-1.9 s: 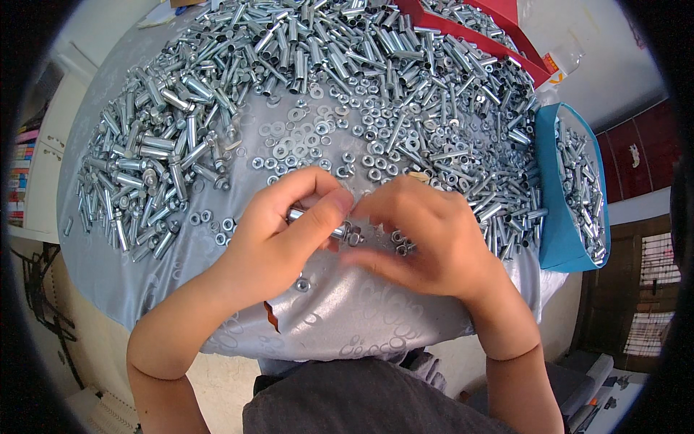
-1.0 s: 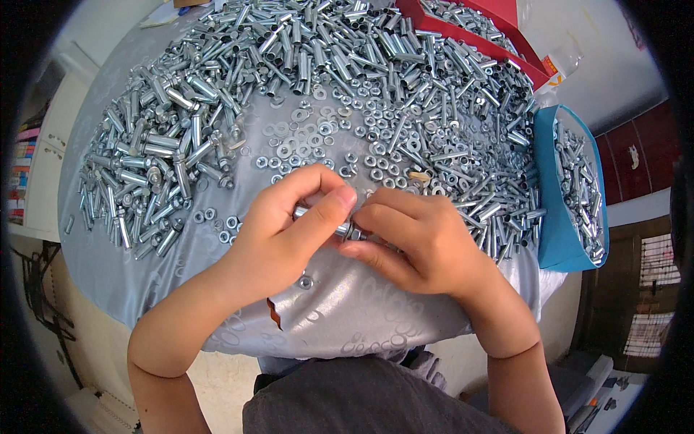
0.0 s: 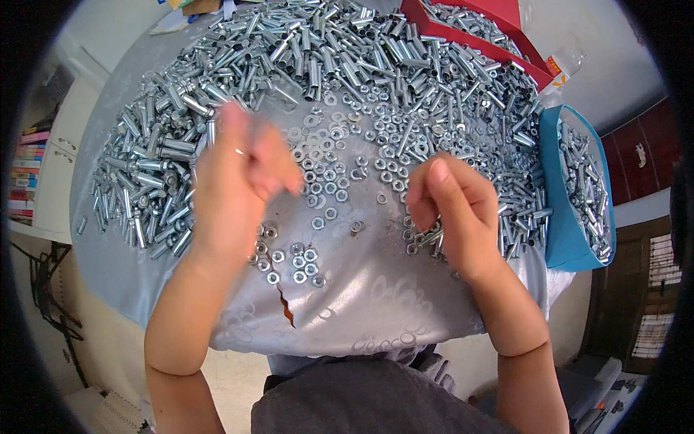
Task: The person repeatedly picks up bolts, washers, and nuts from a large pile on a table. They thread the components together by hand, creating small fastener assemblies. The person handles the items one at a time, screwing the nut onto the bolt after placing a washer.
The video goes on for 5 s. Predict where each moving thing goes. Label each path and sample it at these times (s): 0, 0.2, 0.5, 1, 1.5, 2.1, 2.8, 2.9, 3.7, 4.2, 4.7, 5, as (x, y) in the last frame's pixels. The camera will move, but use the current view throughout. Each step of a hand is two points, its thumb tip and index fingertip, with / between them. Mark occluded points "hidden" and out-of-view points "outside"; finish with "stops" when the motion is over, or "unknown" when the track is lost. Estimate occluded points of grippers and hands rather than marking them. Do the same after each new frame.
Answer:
long silver bolt: hidden hidden hidden hidden (455, 156) (459, 175) (459, 175) (459, 175) hidden hidden hidden hidden
long silver bolt: hidden hidden hidden hidden hidden hidden (490, 185) (495, 217) (483, 206) (404, 232) (411, 243) (412, 249)
left hand: (222, 107)/(261, 162) (166, 94)/(214, 102) (238, 102)/(283, 139) (295, 134)/(308, 164) (309, 145)/(317, 171) (309, 150)/(317, 176) (311, 152)/(319, 178) (311, 150)/(320, 178) (322, 159)/(329, 178) (387, 264)/(375, 221) (385, 259)/(388, 233) (387, 266)/(387, 226)
right hand: (435, 166)/(411, 204) (459, 143)/(431, 182) (510, 117)/(488, 140) (498, 137)/(501, 129) (477, 160)/(478, 149) (521, 125)/(514, 140) (514, 184)/(518, 179) (511, 206)/(513, 197) (486, 221)/(480, 199) (404, 247)/(395, 216) (491, 227)/(449, 137) (531, 227)/(454, 134)

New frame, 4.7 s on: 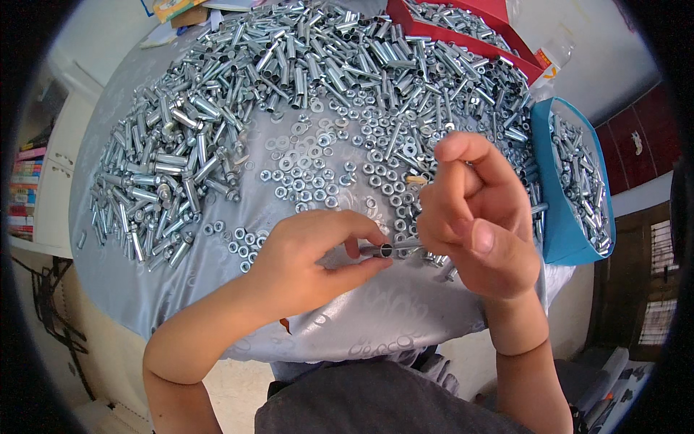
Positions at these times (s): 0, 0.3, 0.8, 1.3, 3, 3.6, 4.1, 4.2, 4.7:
long silver bolt: (399, 247) (401, 253) (392, 257) (374, 242) (324, 194) (330, 200) stops
silver metal sleeve: (377, 251) (379, 257) (378, 261) (376, 242) (319, 185) (325, 191) (328, 194) stops
left hand: (374, 265)/(375, 238) (377, 271)/(374, 232) (385, 275)/(373, 221) (380, 258)/(362, 192) (303, 166)/(317, 157) (307, 168)/(321, 160) (310, 171)/(324, 162) stops
right hand: (470, 232)/(428, 139) (513, 230)/(432, 137) (466, 269)/(404, 166) (458, 331)/(393, 201) (435, 202)/(451, 196) (424, 214)/(443, 202) (413, 221)/(423, 214) (408, 225)/(414, 217) (429, 196)/(428, 182)

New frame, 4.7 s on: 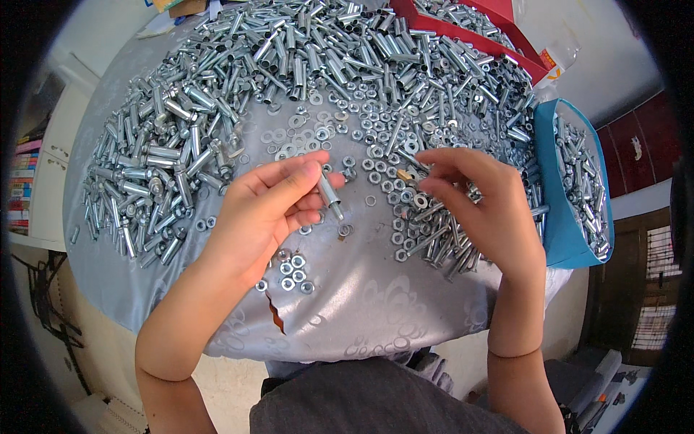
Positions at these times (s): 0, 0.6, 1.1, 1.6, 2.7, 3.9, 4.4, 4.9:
long silver bolt: (332, 200) (350, 210) (359, 201) (349, 229) (347, 223) (340, 214) stops
silver metal sleeve: (327, 190) (346, 202) (352, 197) (343, 229) (337, 223) (327, 215) stops
flat silver washer: hidden (361, 228) (368, 206) (365, 226) (352, 222) (342, 213) stops
left hand: (311, 166)/(325, 160) (326, 178)/(338, 173) (327, 176)/(339, 179) (335, 179)/(325, 251) (329, 179)/(297, 248) (316, 164)/(293, 238) (318, 166)/(289, 237) (323, 168)/(288, 236)
right hand: (431, 195)/(431, 180) (379, 241)/(377, 223) (388, 224)/(395, 203) (379, 228)/(385, 209) (371, 232)/(375, 217) (396, 190)/(397, 173) (382, 191)/(388, 175) (382, 190)/(388, 177)

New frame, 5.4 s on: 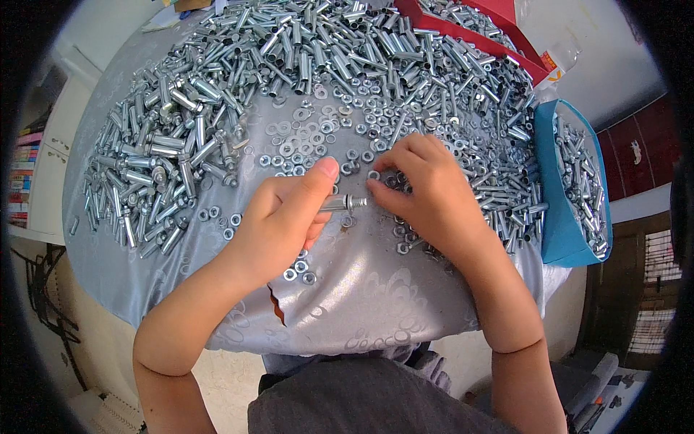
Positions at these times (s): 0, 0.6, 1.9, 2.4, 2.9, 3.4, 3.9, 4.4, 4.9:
long silver bolt: (346, 203) (343, 204) (348, 218) (351, 220) (351, 225) (352, 226) (332, 213) (339, 238) (337, 244)
silver metal sleeve: (334, 203) (333, 204) (342, 218) (345, 220) (346, 224) (350, 226) (330, 212) (341, 239) (340, 244)
flat silver washer: (349, 202) (348, 202) (356, 218) (358, 220) (358, 226) (362, 227) (362, 239) (363, 252) (362, 250)
silver hex nut: (373, 176) (361, 202) (365, 219) (366, 220) (365, 227) (366, 236) (368, 245) (369, 255) (367, 253)
left hand: (327, 156)/(298, 227) (324, 159)/(303, 229) (338, 178)/(305, 236) (338, 185)/(309, 242) (340, 184)/(305, 241) (344, 201)/(318, 231) (349, 204)/(328, 216) (336, 205)/(322, 224) (338, 216)/(321, 228)
right hand: (383, 185)/(391, 169) (372, 220)/(372, 190) (379, 238)/(378, 207) (375, 243)/(379, 210) (368, 238)/(374, 210) (362, 231)/(368, 236) (356, 241)/(361, 224) (355, 263)/(353, 239) (349, 273)/(358, 247)

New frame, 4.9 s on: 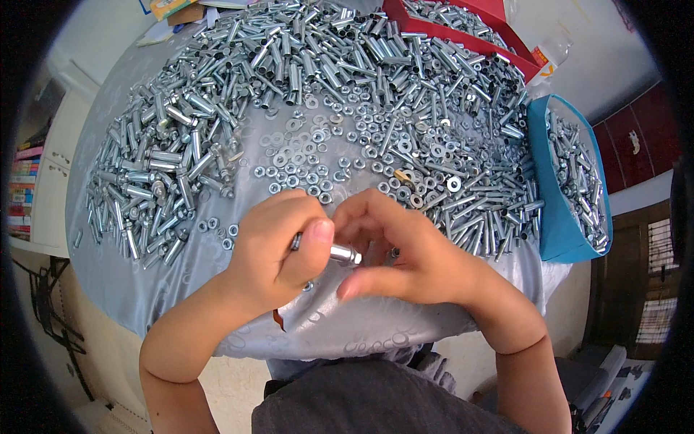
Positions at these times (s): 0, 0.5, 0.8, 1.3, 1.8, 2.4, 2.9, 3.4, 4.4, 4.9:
long silver bolt: hidden hidden hidden hidden hidden hidden hidden hidden (373, 205) (351, 228)
left hand: (328, 224)/(313, 236) (315, 221)/(302, 238) (328, 234)/(313, 242) (166, 129)/(205, 158) (184, 112)/(248, 131) (214, 126)/(274, 172) (241, 128)/(285, 174) (255, 131)/(289, 173) (353, 218)/(348, 205) (340, 228)/(327, 210)
right hand: (341, 278)/(350, 253) (338, 285)/(341, 258) (346, 285)/(359, 274) (403, 178)/(376, 230) (400, 162)/(386, 195) (467, 114)/(462, 114) (490, 131)/(495, 121) (484, 124)/(488, 119) (403, 199)/(398, 184) (381, 249)/(337, 185)

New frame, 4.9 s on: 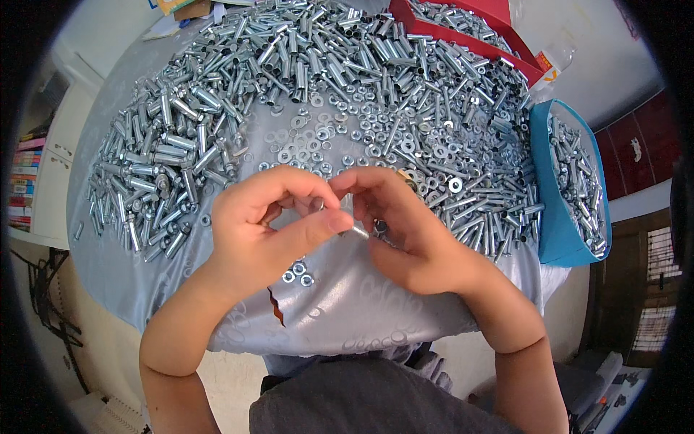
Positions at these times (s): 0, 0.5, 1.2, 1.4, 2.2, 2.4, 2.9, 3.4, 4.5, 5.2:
long silver bolt: (354, 226) (344, 228) (348, 224) (344, 218) (349, 235) (354, 242) (349, 202) (354, 195) (254, 193) hidden
silver metal sleeve: hidden hidden (370, 230) (367, 221) (372, 244) (377, 247) (363, 202) (358, 193) hidden hidden
left hand: (343, 225)/(331, 207) (354, 232)/(340, 218) (353, 234)/(340, 217) (345, 224)/(336, 210) (358, 251)/(342, 241) (363, 253)/(348, 246) (344, 206)/(335, 210) (354, 212)/(354, 193) (307, 167)/(310, 214) (287, 147)/(293, 180)
right hand: (381, 248)/(341, 183) (370, 253)/(323, 195) (380, 249)/(368, 221) (372, 245)/(369, 215) (362, 252)/(364, 232) (360, 259)/(359, 234) (387, 209)/(392, 190) (380, 212)/(384, 188) (393, 206)/(396, 185) (403, 175)/(403, 159)

